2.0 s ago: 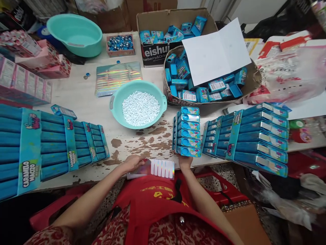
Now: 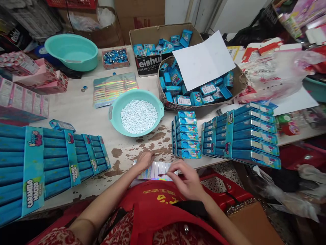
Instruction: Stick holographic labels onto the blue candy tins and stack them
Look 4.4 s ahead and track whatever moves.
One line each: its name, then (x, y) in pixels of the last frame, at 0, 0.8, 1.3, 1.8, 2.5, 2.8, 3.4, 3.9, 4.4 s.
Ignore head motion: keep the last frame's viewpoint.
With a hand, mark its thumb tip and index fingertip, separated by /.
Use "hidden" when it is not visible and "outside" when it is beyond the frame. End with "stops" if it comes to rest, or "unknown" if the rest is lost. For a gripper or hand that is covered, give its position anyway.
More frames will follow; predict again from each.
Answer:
holographic label sheet: (155, 171) (166, 168) (166, 168) (166, 168) (166, 168) (166, 168) (159, 169) (151, 171) (150, 170)
holographic label: (162, 175) (203, 148) (209, 151) (198, 156) (186, 152) stops
right hand: (169, 170)/(170, 172) (207, 147)/(209, 147) (217, 150)/(219, 151) (208, 156)/(209, 157) (193, 152)/(193, 153) (195, 151)/(202, 151) (186, 165)/(186, 162) (151, 167)/(148, 162) (149, 167)/(149, 167)

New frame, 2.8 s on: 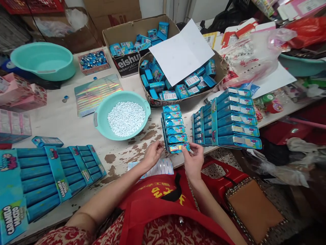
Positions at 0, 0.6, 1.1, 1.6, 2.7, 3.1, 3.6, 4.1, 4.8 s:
holographic label sheet: (155, 167) (151, 169) (146, 172) (145, 171) (154, 167) (154, 167) (144, 171) (143, 172) (152, 168)
holographic label: hidden hidden hidden (142, 167) (175, 137) stops
left hand: (163, 148)/(164, 147) (148, 161)/(147, 159) (139, 164)/(140, 166) (139, 164)/(140, 165) (166, 139)/(167, 137) (162, 152)/(167, 139) (137, 165)/(137, 166) (135, 165)/(137, 166) (159, 153)/(160, 152)
right hand: (182, 146)/(190, 144) (174, 161)/(174, 158) (146, 167)/(143, 163) (144, 168)/(143, 168) (182, 134)/(186, 134) (184, 133)/(187, 133) (143, 165)/(140, 161) (142, 169)/(140, 166) (165, 148)/(167, 151)

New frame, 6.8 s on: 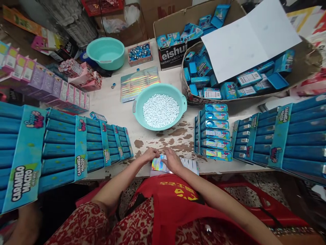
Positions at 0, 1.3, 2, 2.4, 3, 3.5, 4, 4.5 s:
holographic label sheet: (167, 166) (168, 165) (169, 166) (168, 166) (168, 166) (168, 166) (178, 163) (178, 163)
holographic label: hidden hidden hidden hidden hidden (162, 158) (192, 151) (212, 127)
left hand: (158, 157)/(159, 157) (160, 156)/(158, 156) (159, 156)/(159, 156) (159, 156)/(158, 156) (159, 156)/(159, 156) (158, 156)/(159, 157) (185, 148)/(186, 147) (207, 124)/(208, 123)
right hand: (163, 161)/(161, 153) (164, 152)/(163, 154) (162, 154)/(162, 152) (163, 152)/(163, 154) (162, 154)/(163, 154) (167, 155)/(165, 156) (199, 146)/(199, 153) (219, 124)/(222, 129)

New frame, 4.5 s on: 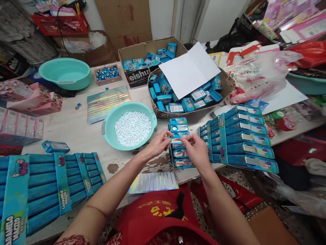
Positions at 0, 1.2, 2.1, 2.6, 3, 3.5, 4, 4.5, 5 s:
holographic label sheet: (154, 182) (150, 184) (146, 188) (154, 180) (154, 180) (154, 180) (152, 184) stops
holographic label: hidden hidden (135, 178) (165, 144) (176, 128) stops
left hand: (172, 139)/(174, 137) (139, 173)/(135, 174) (133, 174)/(134, 176) (163, 143)/(162, 147) (171, 128)/(171, 125) (169, 133)/(168, 125) (140, 167)/(138, 169) (132, 180)/(130, 176) (133, 178)/(130, 177)
right hand: (181, 138)/(185, 142) (162, 160)/(158, 157) (136, 177)/(137, 177) (169, 141)/(170, 143) (181, 126)/(183, 126) (181, 126)/(187, 123) (159, 152)/(158, 150) (135, 185)/(132, 178) (136, 186)/(131, 182)

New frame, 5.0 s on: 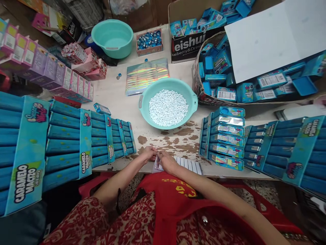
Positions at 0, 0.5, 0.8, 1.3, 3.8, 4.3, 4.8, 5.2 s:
holographic label sheet: (176, 165) (171, 164) (177, 163) (177, 163) (177, 163) (178, 169) (191, 193) (196, 216)
short stack of blue candy tins: (225, 137) (225, 137) (225, 137) (225, 137) outside outside stops
holographic label: (226, 161) (226, 161) (226, 161) (226, 161) outside outside hidden hidden
holographic label: (226, 150) (226, 150) (226, 150) (226, 150) outside outside hidden hidden
holographic label: (227, 139) (227, 139) (227, 139) (227, 139) outside outside hidden hidden
holographic label: (228, 129) (228, 129) (228, 129) (228, 129) outside outside hidden hidden
holographic label: (229, 120) (229, 120) (229, 120) (229, 120) outside outside hidden hidden
holographic label: (157, 161) (162, 150) (182, 147) (222, 110) outside outside hidden hidden
left hand: (159, 154)/(157, 151) (158, 148)/(158, 148) (183, 150)/(181, 153) (221, 108)/(225, 104) outside (177, 165)/(172, 165) (184, 205)/(181, 204) (175, 186)/(173, 183)
right hand: (161, 161)/(157, 156) (165, 152)/(167, 153) (187, 146)/(188, 150) (236, 105)/(237, 107) unknown

